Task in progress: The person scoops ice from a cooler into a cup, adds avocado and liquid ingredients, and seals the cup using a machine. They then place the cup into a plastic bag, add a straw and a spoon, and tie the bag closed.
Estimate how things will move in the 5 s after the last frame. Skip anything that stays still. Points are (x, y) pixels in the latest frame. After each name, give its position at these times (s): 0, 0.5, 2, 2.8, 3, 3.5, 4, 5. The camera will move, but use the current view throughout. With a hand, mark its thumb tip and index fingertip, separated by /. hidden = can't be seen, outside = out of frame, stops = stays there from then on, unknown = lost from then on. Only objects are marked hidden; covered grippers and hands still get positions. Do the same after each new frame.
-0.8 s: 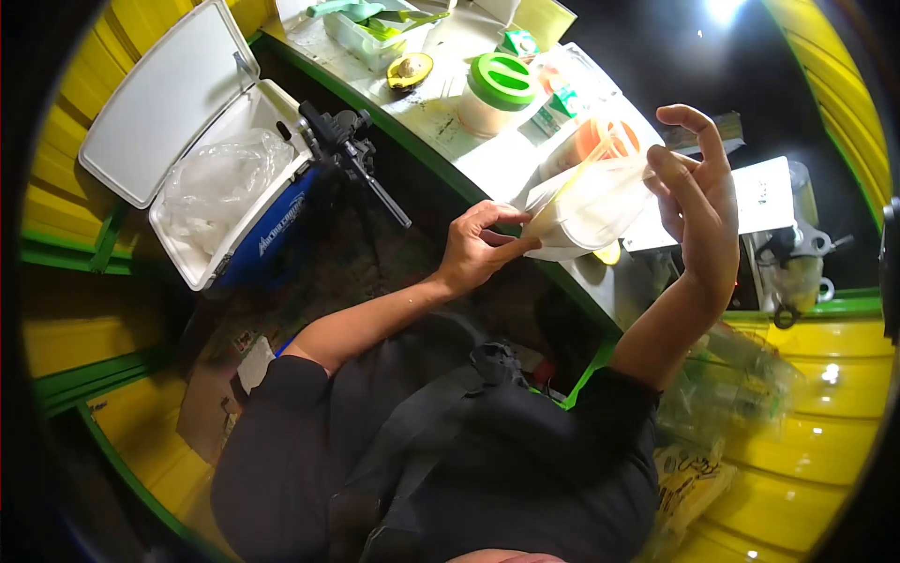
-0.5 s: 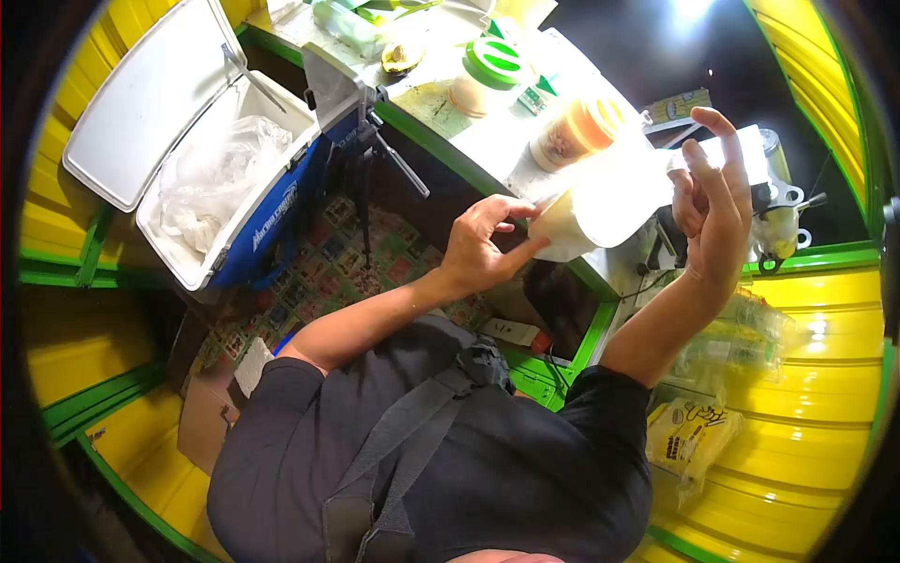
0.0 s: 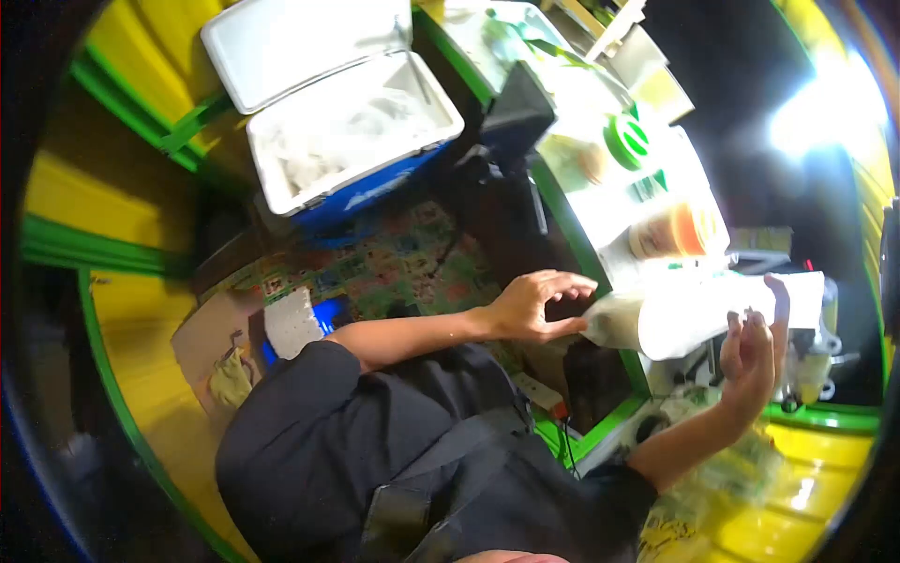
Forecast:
drink cup in a plastic bag with straw: (650, 320) (542, 303) (406, 67) (385, 95) (384, 99) (397, 104) stops
clear plastic bag of ice: (368, 127) (368, 127) (345, 118) (347, 99) (347, 99) (358, 111) (357, 129) (368, 117)
crumpled white plastic bag: (302, 152) (302, 152) (302, 152) (302, 152) (302, 152) (302, 152) (302, 152) (316, 138)
left hand: (584, 324)/(589, 297) (340, 196)/(311, 181) (330, 162)/(337, 163) (315, 123)/(322, 114) (322, 110)/(325, 105) (318, 125)/(320, 115) (289, 133)/(286, 119) (318, 132)/(316, 128)
right hand: (752, 322)/(770, 292) (611, 325)/(631, 257) (395, 6)/(410, 8) (376, 75)/(385, 72) (375, 80)/(383, 76) (381, 96)/(385, 89) (401, 86)/(409, 78) (418, 94)/(426, 92)

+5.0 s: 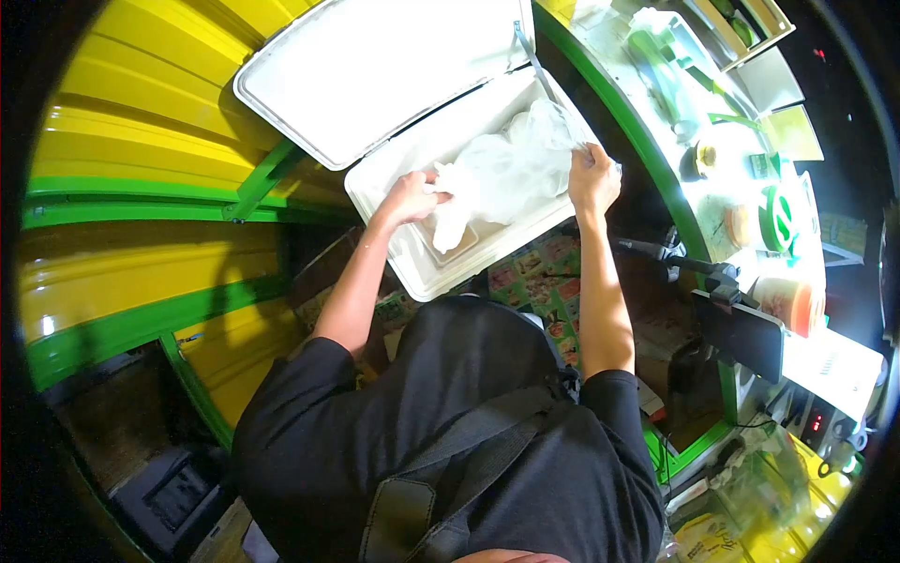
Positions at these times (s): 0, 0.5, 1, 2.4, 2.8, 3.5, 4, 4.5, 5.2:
clear plastic bag of ice: (509, 172) (543, 157) stops
crumpled white plastic bag: (451, 208) (509, 186) (501, 192) stops
pitcher with orange lid: (787, 303) (787, 303) (787, 303) (791, 305) (789, 291) (790, 257) (780, 246) stops
left hand: (450, 198)/(441, 185) (509, 192)/(500, 179) (472, 167)/(462, 135) (580, 321)/(569, 313) (576, 324)/(570, 322) (569, 325)/(559, 322) (540, 340)/(538, 341) (530, 347)/(523, 347) (527, 311)/(520, 306)
right hand: (578, 153)/(586, 149) (534, 235)/(539, 222) (598, 356)/(605, 338) (800, 343)/(792, 335) (795, 331)/(785, 327) (795, 290)/(779, 292) (840, 293)/(834, 288) (816, 278)/(812, 284) (845, 308)/(848, 302)

